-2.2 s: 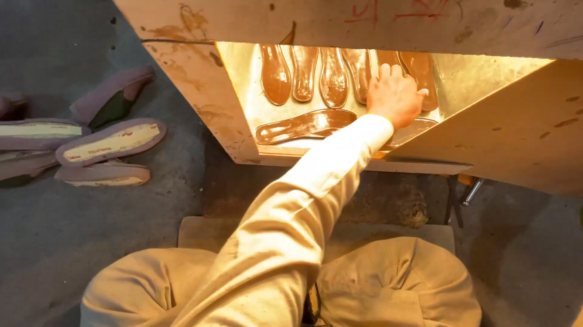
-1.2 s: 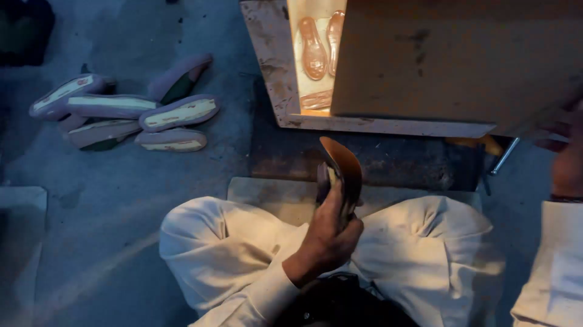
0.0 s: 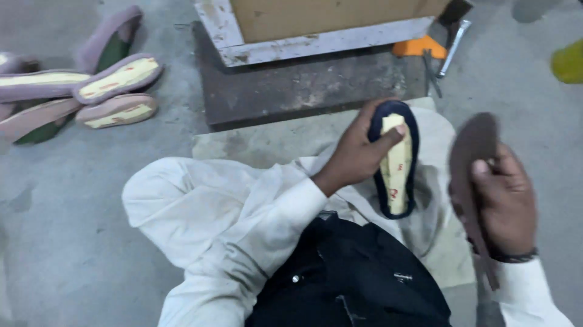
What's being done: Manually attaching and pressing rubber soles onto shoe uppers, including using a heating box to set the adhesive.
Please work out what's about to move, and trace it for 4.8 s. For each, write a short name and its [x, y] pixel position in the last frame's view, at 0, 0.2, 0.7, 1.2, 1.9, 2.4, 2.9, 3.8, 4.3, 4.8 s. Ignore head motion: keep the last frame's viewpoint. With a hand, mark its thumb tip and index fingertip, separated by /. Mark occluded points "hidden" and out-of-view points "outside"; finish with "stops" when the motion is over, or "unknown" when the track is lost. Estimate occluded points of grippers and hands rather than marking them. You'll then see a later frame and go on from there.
brown rubber sole: [474, 193] [432, 186] [416, 185] [421, 186] [410, 193] [446, 182] [419, 188] [406, 184] [414, 185] [412, 199]
navy blue shoe upper: [394, 160] [398, 161] [407, 162] [412, 163] [397, 170] [413, 170] [408, 173] [400, 173] [410, 164] [417, 176]
left hand: [404, 128]/[397, 97] [400, 124]/[407, 98] [384, 117]/[417, 104] [425, 128]/[429, 106] [413, 127]/[419, 114] [379, 204]/[363, 176] [384, 224]/[388, 170] [378, 222]/[384, 171] [418, 199]/[410, 135] [428, 178]/[427, 142]
right hand: [477, 162]/[476, 144] [442, 169]/[457, 132] [426, 169]/[440, 136] [428, 171]/[440, 141] [415, 175]/[426, 142] [490, 166]/[524, 140] [448, 168]/[474, 149] [432, 160]/[451, 145] [424, 175]/[446, 160] [427, 189]/[435, 188]

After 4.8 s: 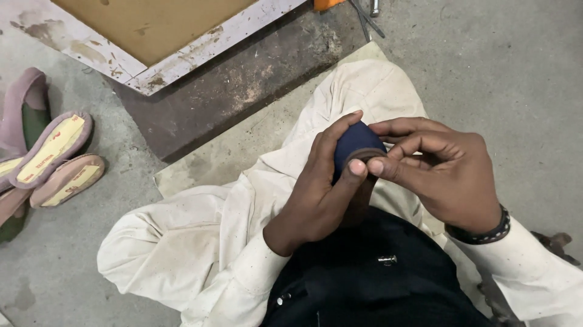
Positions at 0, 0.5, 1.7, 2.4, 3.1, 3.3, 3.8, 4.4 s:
brown rubber sole: [361, 184] [343, 175] [317, 189] [310, 183] [325, 177] [319, 175] [329, 159] [338, 154]
navy blue shoe upper: [357, 159] [351, 164] [310, 185] [310, 181] [332, 173] [329, 170] [341, 156] [347, 147]
left hand: [360, 165]/[356, 117] [320, 113]/[344, 89] [323, 156]/[325, 142] [320, 181]/[311, 137] [326, 172]/[315, 157] [327, 167]/[311, 155] [338, 158]/[326, 141] [373, 167]/[344, 139]
right hand: [373, 168]/[382, 163] [377, 111]/[358, 98] [317, 171]/[331, 164] [318, 195]/[336, 191] [353, 187]/[347, 167] [337, 209]/[341, 161] [338, 218]/[359, 154] [371, 185]/[381, 178]

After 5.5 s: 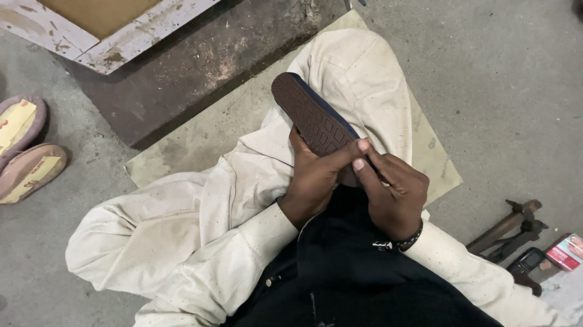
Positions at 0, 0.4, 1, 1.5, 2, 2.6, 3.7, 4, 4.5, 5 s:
brown rubber sole: [317, 125] [324, 133] [316, 155] [315, 158] [310, 164] [318, 176] [338, 183] [319, 141] [320, 160] [317, 167]
navy blue shoe upper: [328, 118] [326, 133] [329, 149] [325, 150] [320, 155] [327, 165] [329, 143] [330, 136] [317, 149] [313, 152]
left hand: [370, 142]/[315, 117] [354, 176]/[308, 112] [320, 167]/[293, 90] [328, 164]/[296, 110] [308, 150]/[286, 108] [304, 163]/[300, 118] [298, 117]/[317, 153] [241, 50]/[271, 116] [316, 128]/[304, 84] [307, 137]/[313, 115]
right hand: [357, 159]/[364, 140] [391, 152]/[379, 132] [352, 199]/[354, 169] [340, 185]/[349, 172] [328, 140]/[330, 137] [324, 166]/[327, 128] [316, 88]/[343, 136] [339, 194]/[335, 113] [358, 126]/[342, 97] [327, 118]/[321, 117]

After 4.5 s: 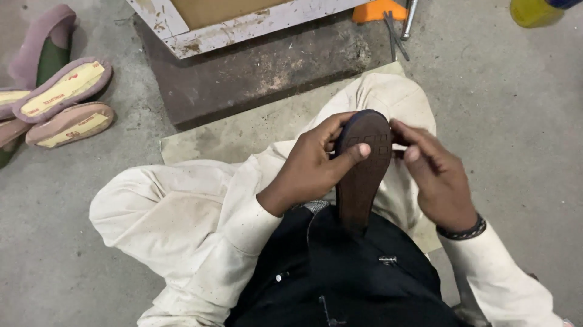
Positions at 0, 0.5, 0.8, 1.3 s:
brown rubber sole: [362, 171] [359, 176] [345, 178] [302, 188]
navy blue shoe upper: [362, 161] [359, 162] [344, 159] [290, 168]
left hand: [367, 142]/[364, 105] [361, 146]/[368, 131] [344, 139]/[347, 129] [284, 160]/[283, 138]
right hand: [401, 150]/[390, 125] [379, 136]/[372, 135] [359, 128]/[348, 125] [294, 137]/[287, 132]

